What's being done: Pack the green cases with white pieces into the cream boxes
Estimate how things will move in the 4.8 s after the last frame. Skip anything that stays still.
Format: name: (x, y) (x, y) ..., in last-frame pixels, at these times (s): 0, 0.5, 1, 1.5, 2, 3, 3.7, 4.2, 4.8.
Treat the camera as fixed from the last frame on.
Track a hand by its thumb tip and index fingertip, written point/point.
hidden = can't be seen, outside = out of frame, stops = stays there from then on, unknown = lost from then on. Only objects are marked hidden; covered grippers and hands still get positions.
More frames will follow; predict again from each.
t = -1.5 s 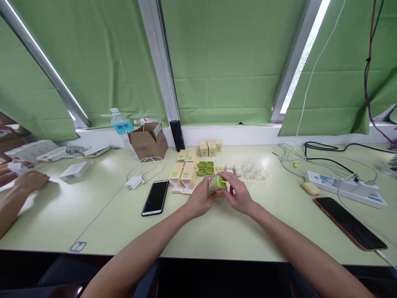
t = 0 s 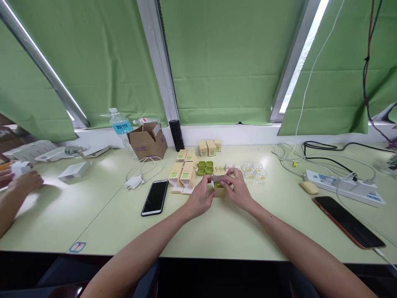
cream cardboard box: (220, 189) (219, 188) (220, 188) (220, 189) (220, 188) (219, 187) (217, 181) (218, 179) (223, 148)
left hand: (214, 192)/(214, 180) (215, 192)/(214, 178) (214, 192)/(217, 184) (214, 192)/(216, 182) (214, 188)/(216, 184) (209, 191)/(215, 180) stops
right hand: (222, 181)/(219, 183) (225, 178)/(225, 176) (223, 181)/(224, 171) (222, 184)/(221, 181) (225, 185)/(222, 187) (226, 184)/(226, 193) (227, 177)/(227, 178) (219, 187)/(221, 174) (225, 152)/(225, 144)

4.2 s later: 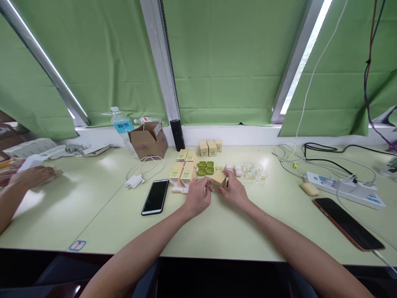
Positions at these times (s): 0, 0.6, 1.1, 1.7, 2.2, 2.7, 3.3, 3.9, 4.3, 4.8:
cream cardboard box: (219, 180) (224, 148) (222, 150) stops
left hand: (206, 190)/(212, 187) (207, 191)/(213, 187) (208, 191)/(215, 187) (208, 190)/(214, 187) (208, 191)/(214, 187) (208, 191)/(214, 186) (208, 191)/(215, 187) (208, 192)/(216, 186) (210, 193)/(218, 192) (207, 176)/(211, 179)
right hand: (219, 187)/(222, 174) (225, 152)/(226, 145) (222, 149)/(225, 147) (220, 147)/(224, 143) (223, 145)/(225, 144) (219, 141)/(219, 138) (216, 141)/(217, 141) (223, 140)/(222, 137) (225, 180)/(221, 178) (222, 193)/(218, 191)

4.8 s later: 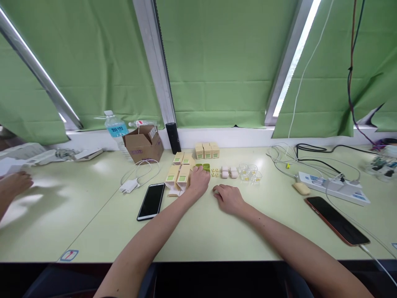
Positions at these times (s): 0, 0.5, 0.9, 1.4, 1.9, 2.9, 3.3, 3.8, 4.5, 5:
green square case base: (207, 173) (210, 190) (209, 192) (204, 182) (205, 182) (209, 185) (211, 187) (211, 189) (212, 189) (211, 185)
small gold metal piece: hidden hidden hidden (215, 173) (217, 183) (214, 184) (214, 186) hidden hidden hidden
left hand: (203, 179)/(208, 181) (205, 191)/(206, 197) (212, 197)/(206, 189) (204, 187)/(206, 178) (205, 187)/(207, 177) (209, 190)/(210, 178) (212, 191)/(212, 181) (214, 193)/(213, 183) (217, 195)/(214, 185) (214, 190)/(212, 179)
right hand: (218, 195)/(214, 194) (220, 191)/(218, 194) (223, 185)/(222, 186) (218, 175)/(216, 178) (218, 177)/(221, 181) (217, 186)/(213, 185) (218, 186)/(215, 188) (219, 188)/(213, 190) (218, 188)/(212, 192) (221, 189)/(215, 182)

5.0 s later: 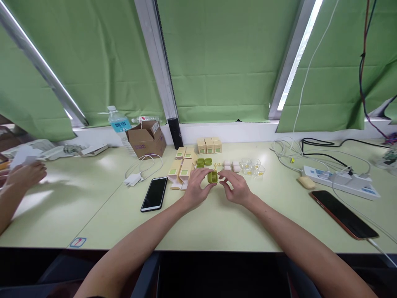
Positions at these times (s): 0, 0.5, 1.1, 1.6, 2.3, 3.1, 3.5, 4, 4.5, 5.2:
left hand: (216, 183)/(214, 172) (213, 179)/(211, 170) (213, 175)/(210, 179) (209, 172)/(208, 173) (210, 177)/(218, 178) (210, 178)/(218, 175) (210, 178)/(218, 175) (210, 179)/(218, 175) (210, 179)/(217, 175) (205, 171)/(210, 171)
right hand: (223, 182)/(216, 175) (218, 181)/(216, 168) (218, 182)/(215, 173) (220, 180)/(217, 170) (218, 185)/(210, 181) (219, 183)/(207, 179) (218, 184)/(209, 182) (218, 184)/(208, 180) (219, 183)/(208, 179) (230, 173)/(227, 165)

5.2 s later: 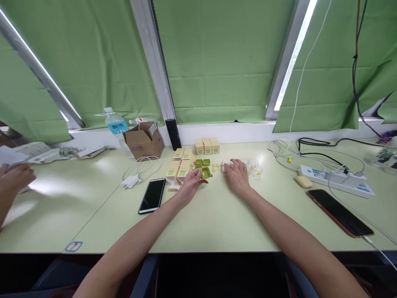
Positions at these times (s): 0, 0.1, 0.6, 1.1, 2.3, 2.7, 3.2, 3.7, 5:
white rounded piece: (225, 169) (225, 169) (225, 169) (218, 172) (216, 176) (214, 177) (210, 173) (213, 179) (211, 181)
left hand: (203, 172)/(208, 172) (203, 172)/(208, 172) (203, 173)/(208, 173) (206, 172)/(206, 170) (213, 182)/(211, 169) (212, 183)/(211, 167) (210, 175)/(210, 166) (214, 180)/(217, 174) (214, 179)/(215, 173)
right hand: (229, 173)/(225, 165) (229, 174)/(225, 167) (232, 175)/(223, 170) (217, 174)/(218, 168) (214, 179)/(214, 173) (213, 180)/(215, 175) (214, 183)/(214, 171) (216, 183)/(211, 176) (214, 184)/(208, 178)

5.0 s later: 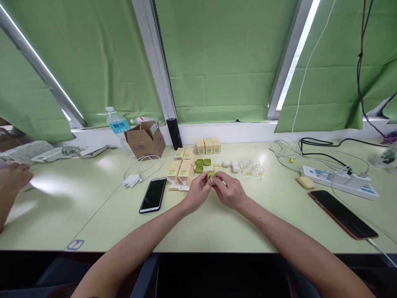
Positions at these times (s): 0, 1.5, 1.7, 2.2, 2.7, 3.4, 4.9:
green square case base: (210, 176) (210, 179) (213, 178) (205, 172) (204, 171) (204, 169) (214, 178)
white rounded piece: (212, 180) (213, 181) (216, 179) (207, 172) (205, 171) (207, 174) (215, 184)
clear plastic case cover: (247, 171) (247, 171) (247, 171) (246, 171) (245, 171) (215, 185) (215, 188)
left hand: (215, 179)/(216, 173) (217, 184)/(219, 178) (212, 182)/(218, 176) (204, 172)/(207, 168) (202, 171)/(206, 166) (205, 175)/(206, 164) (211, 182)/(212, 171)
right hand: (215, 184)/(209, 178) (216, 183)/(210, 174) (216, 183)/(211, 172) (231, 175)/(227, 170) (250, 173)/(248, 172) (218, 189)/(216, 179) (217, 183)/(215, 174)

